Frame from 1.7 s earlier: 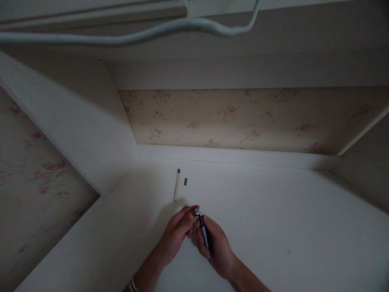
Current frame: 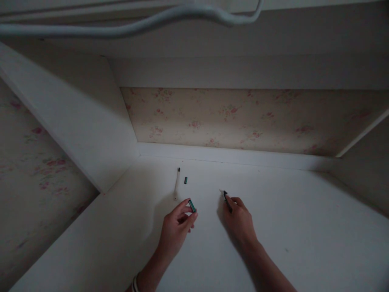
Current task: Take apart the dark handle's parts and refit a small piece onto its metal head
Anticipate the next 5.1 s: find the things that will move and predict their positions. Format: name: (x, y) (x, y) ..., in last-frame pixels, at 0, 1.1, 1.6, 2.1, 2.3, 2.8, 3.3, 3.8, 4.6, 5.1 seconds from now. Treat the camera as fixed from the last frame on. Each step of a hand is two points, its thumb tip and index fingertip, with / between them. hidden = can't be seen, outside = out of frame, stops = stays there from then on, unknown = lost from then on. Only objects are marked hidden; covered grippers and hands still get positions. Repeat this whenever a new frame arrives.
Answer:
dark razor handle with metal head: (229, 204) (228, 207) (228, 207) (228, 207) (228, 206) (223, 201) (219, 200) (222, 205) stops
green razor blade cartridge: (192, 206) (195, 209) (200, 212) (197, 210) (197, 209) (195, 207) (190, 204) (183, 200) (188, 202) (193, 206)
white toothbrush with dark bristles: (177, 184) (177, 184) (177, 184) (177, 184) (177, 184) (177, 184) (177, 184) (176, 180) (199, 225) (198, 222)
left hand: (196, 213)/(191, 200) (196, 213)/(192, 203) (195, 210)/(197, 209) (191, 208)/(192, 207) (190, 208)/(192, 207) (189, 208)/(192, 207) (184, 204)/(188, 203) (176, 200)/(181, 199) (183, 203)/(187, 205) (186, 207)/(191, 207)
right hand: (227, 204)/(224, 197) (202, 224)/(198, 211) (208, 218)/(201, 212) (230, 205)/(231, 198) (231, 209)/(229, 204) (228, 205)/(226, 198) (217, 199)/(219, 192) (174, 189)/(176, 179) (202, 232)/(199, 236) (200, 229)/(196, 229)

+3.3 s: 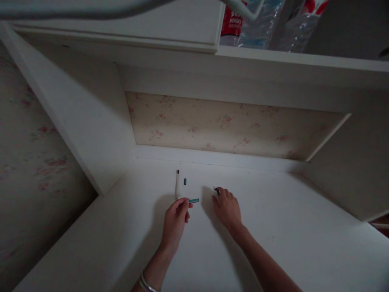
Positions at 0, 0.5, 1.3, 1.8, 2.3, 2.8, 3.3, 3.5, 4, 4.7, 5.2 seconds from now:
white toothbrush with dark bristles: (177, 185) (177, 181) (202, 218) (201, 216) (204, 214) (205, 214) (201, 219) (202, 218) (203, 217) (204, 215) (201, 219)
left hand: (189, 200)/(191, 200) (182, 196)/(185, 197) (188, 199)/(190, 202) stops
right hand: (215, 197)/(216, 191) (174, 189)/(175, 180) (205, 225)/(201, 229) (203, 222)/(198, 223) (205, 219)/(201, 222) (207, 220)/(202, 223) (203, 222)/(198, 227) (204, 222)/(199, 226) (204, 220)/(199, 224) (205, 221)/(201, 224) (203, 222)/(197, 226)

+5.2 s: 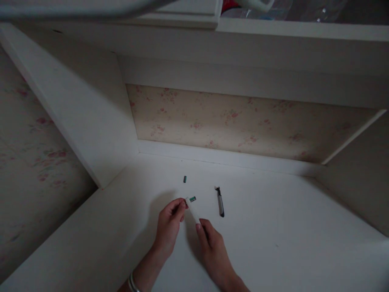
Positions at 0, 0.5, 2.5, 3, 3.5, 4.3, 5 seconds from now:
white toothbrush with dark bristles: (197, 221) (196, 223) hidden hidden (258, 234) (203, 221) (198, 222)

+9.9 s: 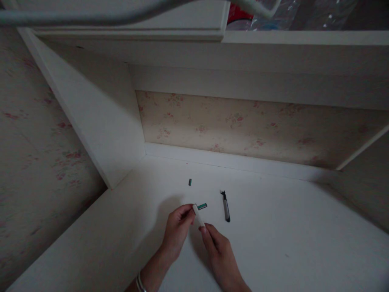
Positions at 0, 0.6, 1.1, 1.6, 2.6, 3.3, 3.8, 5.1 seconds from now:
white toothbrush with dark bristles: (203, 225) (207, 223) (200, 227) (208, 222) (207, 224) (208, 225) (202, 229) (284, 215)
right hand: (204, 228)/(199, 232) (206, 227)/(199, 231) (203, 228)/(195, 231) (206, 225)/(198, 227) (206, 229)/(199, 234) (207, 228)/(200, 232) (205, 230)/(198, 235) (283, 212)/(283, 217)

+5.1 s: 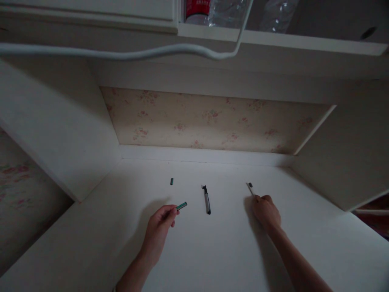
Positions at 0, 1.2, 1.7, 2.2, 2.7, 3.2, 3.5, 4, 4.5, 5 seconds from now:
dark razor handle with metal head: (207, 200) (207, 200) (207, 200) (207, 200) (207, 200) (206, 196) (204, 200) (191, 232) (192, 235) (190, 238)
green razor blade cartridge: (182, 206) (194, 222) (262, 193) (265, 198) stops
green razor blade cartridge: (171, 181) (171, 181) (171, 181) (171, 181) (172, 181) (176, 199) (172, 203) (170, 205) (177, 209) (184, 214)
left hand: (176, 209)/(178, 209) (189, 219)/(191, 216) (180, 213)/(181, 210) (175, 190)/(176, 185) (172, 186)/(176, 179) (173, 196)/(177, 194) (166, 206)/(169, 199) (163, 209)/(166, 203) (171, 213)/(174, 205) (179, 220)/(184, 211)
right hand: (257, 197)/(257, 201) (201, 225)/(198, 229) (264, 197)/(265, 199) (270, 199)/(272, 205) (240, 204)/(240, 211) (205, 195)/(204, 194) (203, 193)/(199, 198) (193, 214)/(186, 219) (192, 218)/(191, 234) (189, 224)/(185, 236)

